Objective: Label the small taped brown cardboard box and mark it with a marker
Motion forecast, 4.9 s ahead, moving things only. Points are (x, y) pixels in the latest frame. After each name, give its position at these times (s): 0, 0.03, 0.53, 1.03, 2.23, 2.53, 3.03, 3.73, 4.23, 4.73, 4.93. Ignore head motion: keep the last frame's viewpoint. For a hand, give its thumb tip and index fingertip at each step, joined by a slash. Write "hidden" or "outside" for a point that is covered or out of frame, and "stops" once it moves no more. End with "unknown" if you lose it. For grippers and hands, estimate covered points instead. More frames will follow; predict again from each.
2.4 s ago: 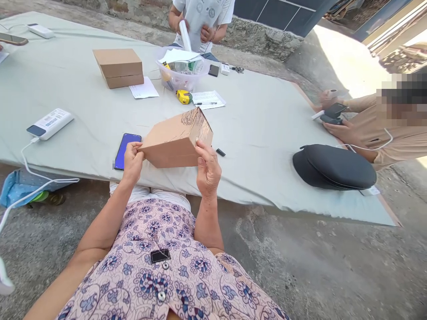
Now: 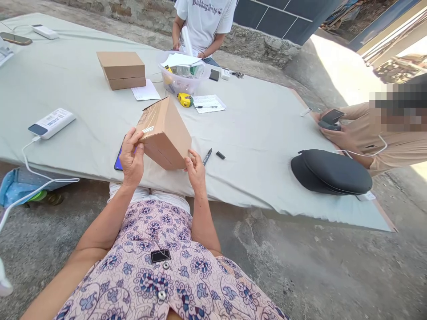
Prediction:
small taped brown cardboard box: (165, 133) (165, 133) (173, 142) (175, 146) (177, 144) (181, 144) (184, 143) (184, 141) (190, 151) (177, 143) (172, 140)
left hand: (142, 144)/(143, 133) (142, 143)/(143, 134) (148, 145)/(142, 149) (143, 144)/(146, 147) (138, 144)/(146, 147) (141, 146)/(149, 150) (174, 168)/(155, 139) (180, 170)/(156, 139) (173, 181)/(160, 140) (163, 166)/(157, 147) (156, 160)/(154, 144)
right hand: (186, 157)/(188, 150) (186, 157)/(189, 150) (198, 156)/(199, 151) (204, 158)/(202, 151) (197, 163)/(197, 148) (196, 165)/(193, 154) (194, 164)/(190, 154) (185, 167)/(187, 152) (222, 166)/(222, 151) (206, 162)/(204, 153) (205, 163)/(202, 152)

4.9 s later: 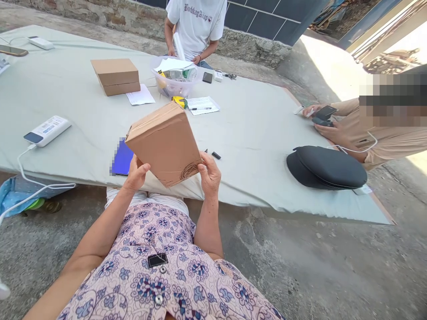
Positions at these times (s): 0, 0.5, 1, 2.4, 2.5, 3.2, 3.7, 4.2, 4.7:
small taped brown cardboard box: (165, 143) (163, 139) (159, 136) (171, 146) (171, 147) (177, 143) (175, 143) (175, 143) (175, 152)
left hand: (150, 163)/(149, 147) (142, 151)/(150, 145) (141, 149)/(148, 147) (158, 158)/(146, 141) (157, 157)/(146, 142) (143, 153)/(148, 149) (139, 150)/(146, 141) (152, 157)/(151, 143) (157, 161)/(151, 148)
right hand: (199, 164)/(196, 153) (184, 172)/(207, 146) (166, 177)/(193, 147) (179, 167)/(194, 150) (178, 168)/(192, 149) (205, 159)/(200, 153) (197, 160)/(198, 155) stops

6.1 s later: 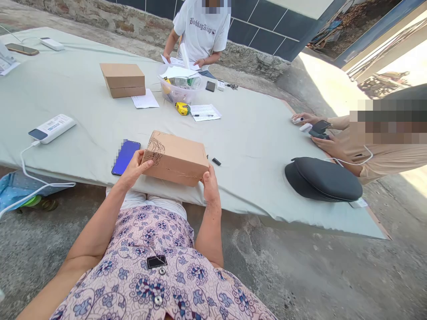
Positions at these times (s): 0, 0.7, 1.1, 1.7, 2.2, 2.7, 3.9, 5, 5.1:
left hand: (153, 160)/(149, 153) (147, 159)/(149, 153) (155, 164)/(154, 149) (157, 165)/(149, 146) (151, 157)/(147, 149) (152, 154)/(152, 145) (147, 152)/(150, 145) (156, 161)/(146, 147) (159, 164)/(146, 148)
right hand: (205, 170)/(200, 162) (201, 173)/(199, 161) (201, 171)/(200, 168) (205, 168)/(204, 160) (199, 170)/(201, 160) (198, 170)/(200, 160) (199, 170)/(200, 159) (192, 169)/(199, 170) (187, 170)/(198, 167)

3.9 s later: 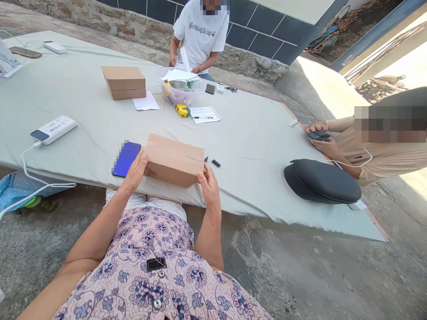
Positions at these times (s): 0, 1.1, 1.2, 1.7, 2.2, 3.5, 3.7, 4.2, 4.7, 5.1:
left hand: (148, 153)/(151, 147) (156, 162)/(146, 148) (159, 166)/(147, 150) (166, 170)/(146, 150) (162, 169)/(147, 149) (163, 163)/(148, 152) (166, 165)/(147, 152) (159, 163)/(148, 149) (158, 163)/(149, 150) (156, 164)/(148, 152)
right hand: (199, 172)/(200, 161) (192, 171)/(199, 172) (187, 172)/(198, 169) (182, 173)/(196, 165) (185, 172)/(196, 163) (184, 170)/(205, 163) (182, 169)/(204, 162) (198, 170)/(203, 160) (199, 173)/(204, 163) (197, 171)/(204, 165)

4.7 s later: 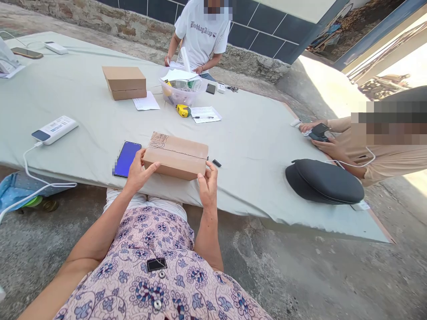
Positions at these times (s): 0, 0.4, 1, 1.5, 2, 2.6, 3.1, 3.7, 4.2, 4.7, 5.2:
small taped brown cardboard box: (175, 156) (175, 158) (177, 161) (174, 166) (176, 154) (176, 152) (180, 159) (183, 157) (167, 147) (182, 151) (181, 155)
left hand: (158, 163)/(149, 150) (156, 164)/(148, 152) (153, 167)/(149, 149) (154, 157)/(144, 160) (156, 163)/(150, 158) (153, 167)/(151, 155) (152, 166)/(153, 158) (154, 168)/(154, 161) (150, 160)/(154, 155) (165, 168)/(166, 157) (173, 135)/(173, 140)
right hand: (199, 173)/(204, 162) (197, 171)/(204, 164) (195, 171)/(206, 160) (204, 171)/(201, 174) (200, 171)/(199, 168) (194, 174)/(196, 169) (192, 155)/(208, 141) (150, 151)/(153, 136) (173, 153)/(182, 137) (185, 161)/(207, 147) (185, 168)/(205, 153)

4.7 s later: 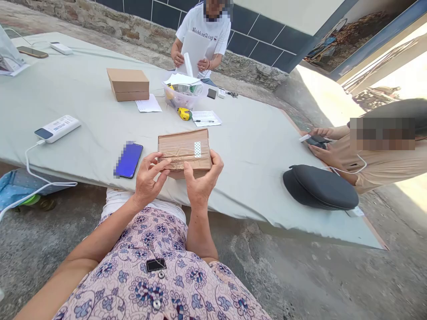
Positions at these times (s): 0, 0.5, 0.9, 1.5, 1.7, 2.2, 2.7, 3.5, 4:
small taped brown cardboard box: (184, 153) (183, 157) (187, 163) (196, 168) (200, 158) (195, 154) (194, 152) (184, 151) (182, 152)
left hand: (167, 170)/(168, 159) (176, 137)/(175, 142) (179, 143)/(180, 146) (180, 152)/(179, 139) (182, 159)/(178, 139) (176, 157)/(171, 138) (182, 158)/(172, 144) (177, 156)/(164, 139) (173, 156)/(161, 141)
right hand: (187, 163)/(209, 150) (187, 170)/(207, 156) (205, 159)/(222, 140) (223, 146)/(216, 150) (229, 140)/(219, 141) (218, 148)/(220, 144) (203, 160)/(211, 147) (192, 164)/(207, 148) (188, 166)/(203, 150)

